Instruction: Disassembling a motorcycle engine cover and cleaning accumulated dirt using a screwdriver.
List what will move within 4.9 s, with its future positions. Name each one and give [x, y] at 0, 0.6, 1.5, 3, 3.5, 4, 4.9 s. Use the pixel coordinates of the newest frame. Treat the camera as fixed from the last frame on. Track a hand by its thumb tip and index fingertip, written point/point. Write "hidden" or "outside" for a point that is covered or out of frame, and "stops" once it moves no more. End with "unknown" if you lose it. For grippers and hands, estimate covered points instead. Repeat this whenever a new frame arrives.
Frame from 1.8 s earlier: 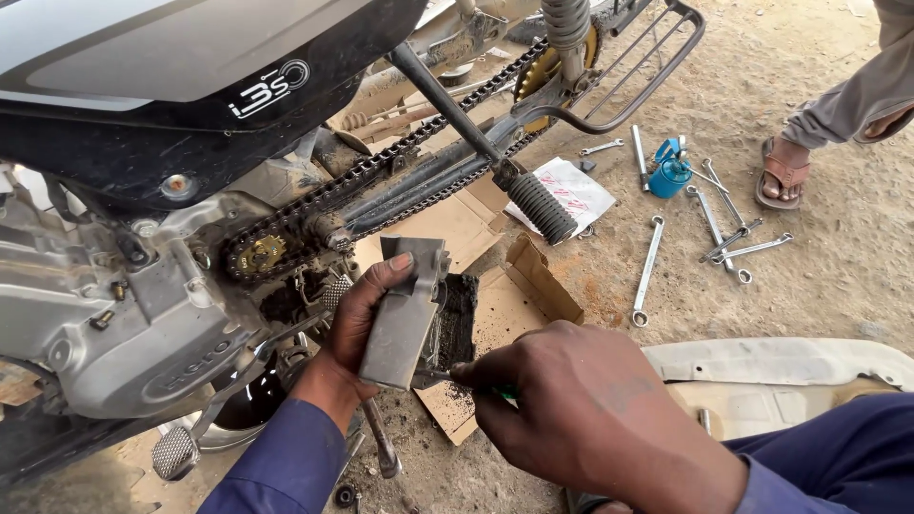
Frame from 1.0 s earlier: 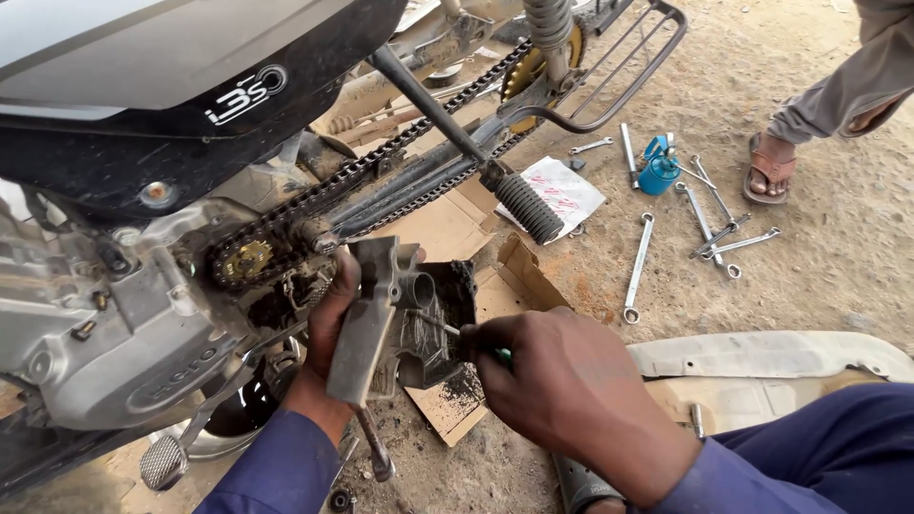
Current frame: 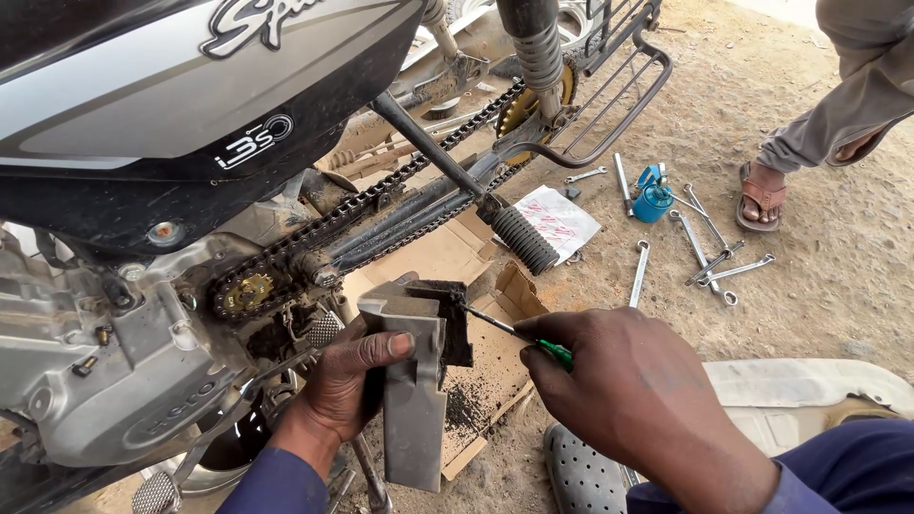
grey metal sprocket cover: [420, 368] [420, 371] [425, 369] [391, 358] [391, 355] [382, 352] [433, 378]
green-handled screwdriver: [551, 350] [548, 347] [531, 350] [519, 359] [529, 353] [531, 360] [575, 333]
left hand: [399, 337]/[426, 315] [388, 330]/[419, 287] [398, 321]/[424, 294] [356, 302]/[400, 283] [359, 296]/[397, 301] [353, 294]/[390, 298] [453, 430]/[419, 259]
right hand: [534, 357]/[528, 335] [524, 351]/[526, 341] [516, 349]/[515, 333] [506, 360]/[500, 333] [510, 359]/[506, 336] [522, 364]/[517, 353] [564, 348]/[554, 319]

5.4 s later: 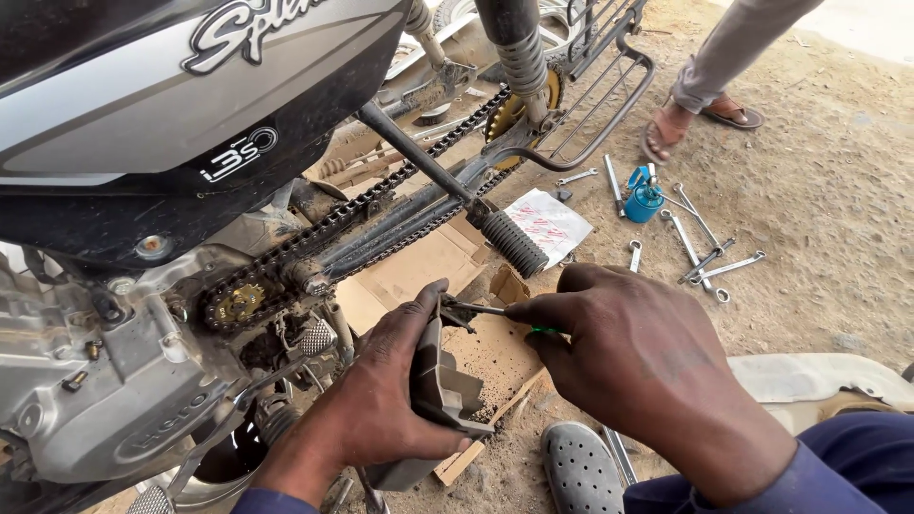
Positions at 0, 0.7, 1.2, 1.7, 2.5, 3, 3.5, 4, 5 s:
grey metal sprocket cover: [440, 388] [355, 362] [378, 396] [403, 387] [409, 384] [400, 391] [402, 394] [390, 391] [397, 387]
green-handled screwdriver: [540, 328] [420, 205] [442, 236] [464, 212] [454, 255] [454, 265] [470, 226] [470, 259] [483, 216]
left hand: [455, 445]/[429, 281] [374, 431]/[352, 224] [404, 471]/[351, 264] [424, 461]/[367, 273] [430, 444]/[368, 267] [426, 450]/[367, 270] [418, 460]/[382, 280] [414, 453]/[375, 265] [411, 456]/[370, 274]
right hand: [538, 346]/[518, 319] [435, 203]/[421, 157] [380, 266]/[393, 259] [409, 230]/[399, 229] [397, 290]/[406, 285] [406, 306]/[415, 298] [405, 271]/[411, 268] [416, 306]/[418, 304] [413, 257]/[415, 260]

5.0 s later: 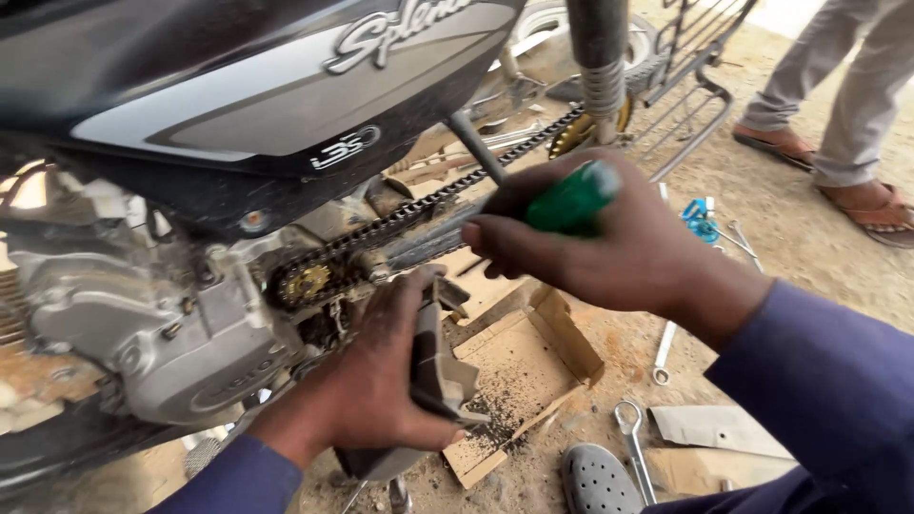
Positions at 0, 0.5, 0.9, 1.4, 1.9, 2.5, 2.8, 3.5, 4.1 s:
grey metal sprocket cover: [437, 374] [419, 375] [416, 386] [423, 383] [429, 382] [422, 378] [416, 369] [417, 373] [418, 328]
green-handled screwdriver: [543, 217] [504, 251] [492, 272] [503, 230] [506, 237] [506, 227] [509, 219] [508, 229] [553, 217]
left hand: [446, 441]/[419, 265] [437, 438]/[411, 256] [435, 443]/[406, 263] [435, 447]/[412, 265] [438, 444]/[423, 267] [436, 442]/[418, 260] [436, 432]/[406, 256] [437, 430]/[402, 255] [464, 357]/[348, 236]
right hand: [474, 251]/[472, 254] [454, 285]/[454, 283] [448, 298]/[451, 294] [456, 259]/[455, 258] [450, 237]/[456, 247] [451, 231]/[452, 238] [460, 241]/[470, 258] [446, 239]/[472, 268] [502, 217]/[486, 243]

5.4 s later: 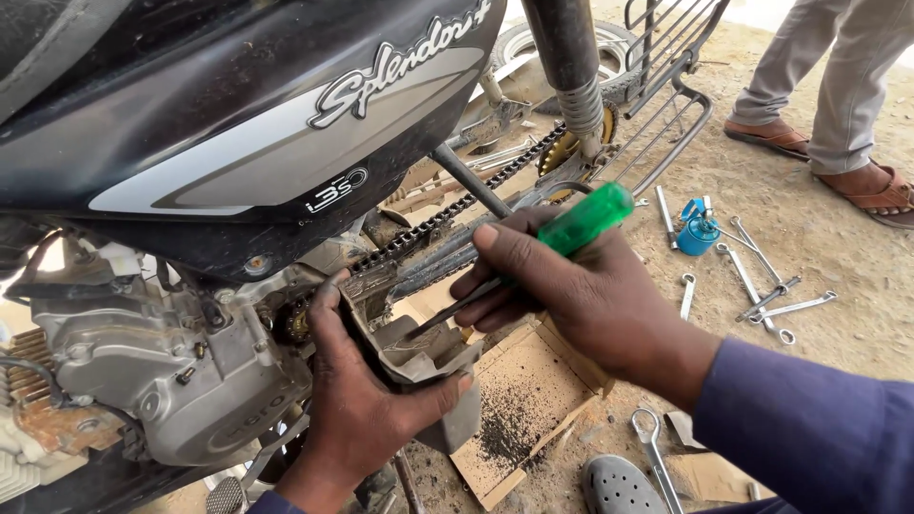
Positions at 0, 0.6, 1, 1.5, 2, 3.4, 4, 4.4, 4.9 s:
grey metal sprocket cover: [417, 357] [411, 358] [411, 355] [412, 353] [411, 345] [417, 358] [424, 358] [435, 357] [410, 353]
green-handled screwdriver: [540, 246] [545, 244] [541, 247] [546, 225] [520, 254] [523, 239] [490, 254] [498, 227] [516, 264]
left hand: [457, 377]/[355, 272] [452, 375]/[352, 275] [453, 376]/[354, 271] [451, 371]/[356, 276] [458, 371]/[359, 271] [468, 406]/[359, 274] [468, 420]/[373, 272] [469, 431]/[394, 272] [455, 407]/[365, 257]
right hand: [499, 230]/[482, 260] [498, 235]/[480, 263] [490, 240]/[475, 261] [481, 232]/[466, 257] [479, 233]/[465, 256] [474, 241]/[478, 264] [438, 250]/[451, 279] [448, 219]/[453, 252] [462, 268]/[460, 292]

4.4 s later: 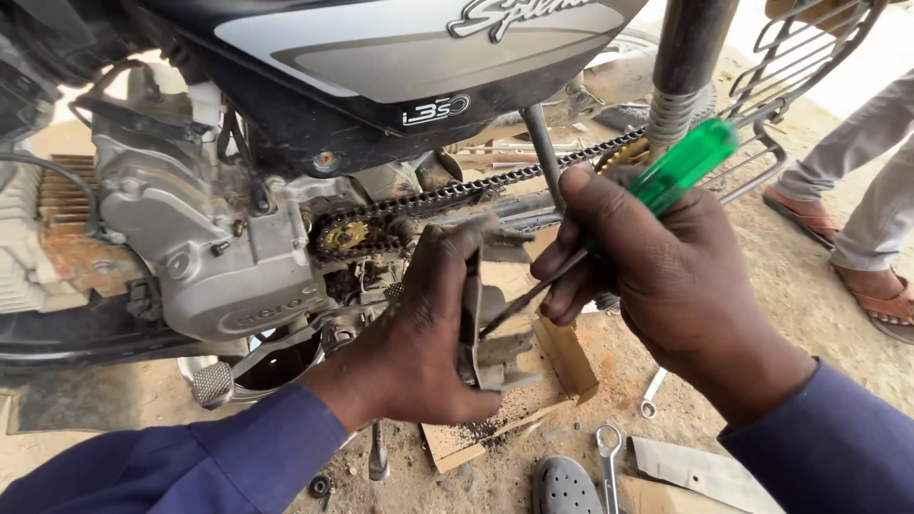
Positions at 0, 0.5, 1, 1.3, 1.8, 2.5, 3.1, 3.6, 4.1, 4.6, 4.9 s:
grey metal sprocket cover: [488, 317] [472, 303] [462, 304] [451, 293] [456, 360] [488, 369] [505, 332] [487, 317] [440, 306] [420, 313] [418, 306]
green-handled screwdriver: [628, 207] [624, 251] [609, 257] [598, 257] [620, 275] [643, 294] [692, 206] [676, 206] [661, 243] [602, 269] [601, 270]
left hand: [493, 399]/[480, 220] [494, 371]/[462, 194] [483, 362]/[441, 187] [482, 351]/[428, 196] [475, 383]/[455, 326] [519, 410]/[466, 278] [515, 419]/[482, 229] [510, 399]/[462, 222] [416, 222]/[457, 253] [406, 196]/[448, 232] [393, 224]/[414, 210]
right hand: [582, 181]/[565, 217] [570, 236]/[549, 260] [554, 245]/[535, 267] [548, 245]/[528, 255] unknown

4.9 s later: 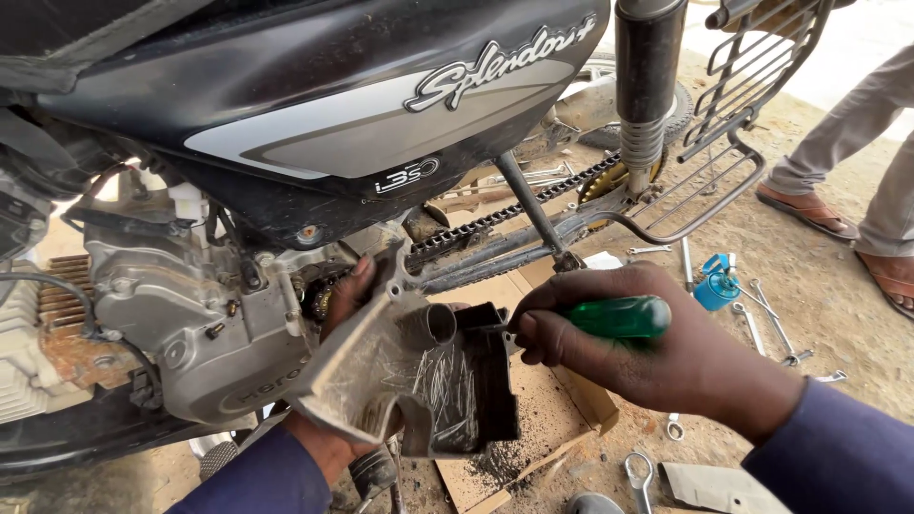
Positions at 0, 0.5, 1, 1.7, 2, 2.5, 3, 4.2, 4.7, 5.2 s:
grey metal sprocket cover: [411, 366] [407, 375] [425, 399] [459, 302] [440, 278] [437, 284] [436, 285] [452, 298] stops
green-handled screwdriver: [574, 321] [575, 321] [532, 322] [585, 269] [559, 288] [676, 235] [614, 314] [631, 286] [615, 296] [631, 288]
left hand: [376, 291]/[399, 270] [366, 282]/[420, 274] [398, 391]/[445, 354] [301, 283]/[480, 275] [402, 332]/[473, 300] [426, 323]/[465, 296] [440, 362]/[441, 244] [453, 399]/[447, 248] [458, 401]/[455, 249] [450, 386]/[457, 249]
right hand: [534, 334]/[516, 340] [533, 338]/[519, 336] [488, 332]/[498, 305] [524, 279]/[539, 297] [505, 296]/[526, 325] [599, 236]/[610, 275] [585, 331]/[568, 305] [594, 265]/[578, 291] [571, 278]/[555, 298] [593, 278]/[571, 290]

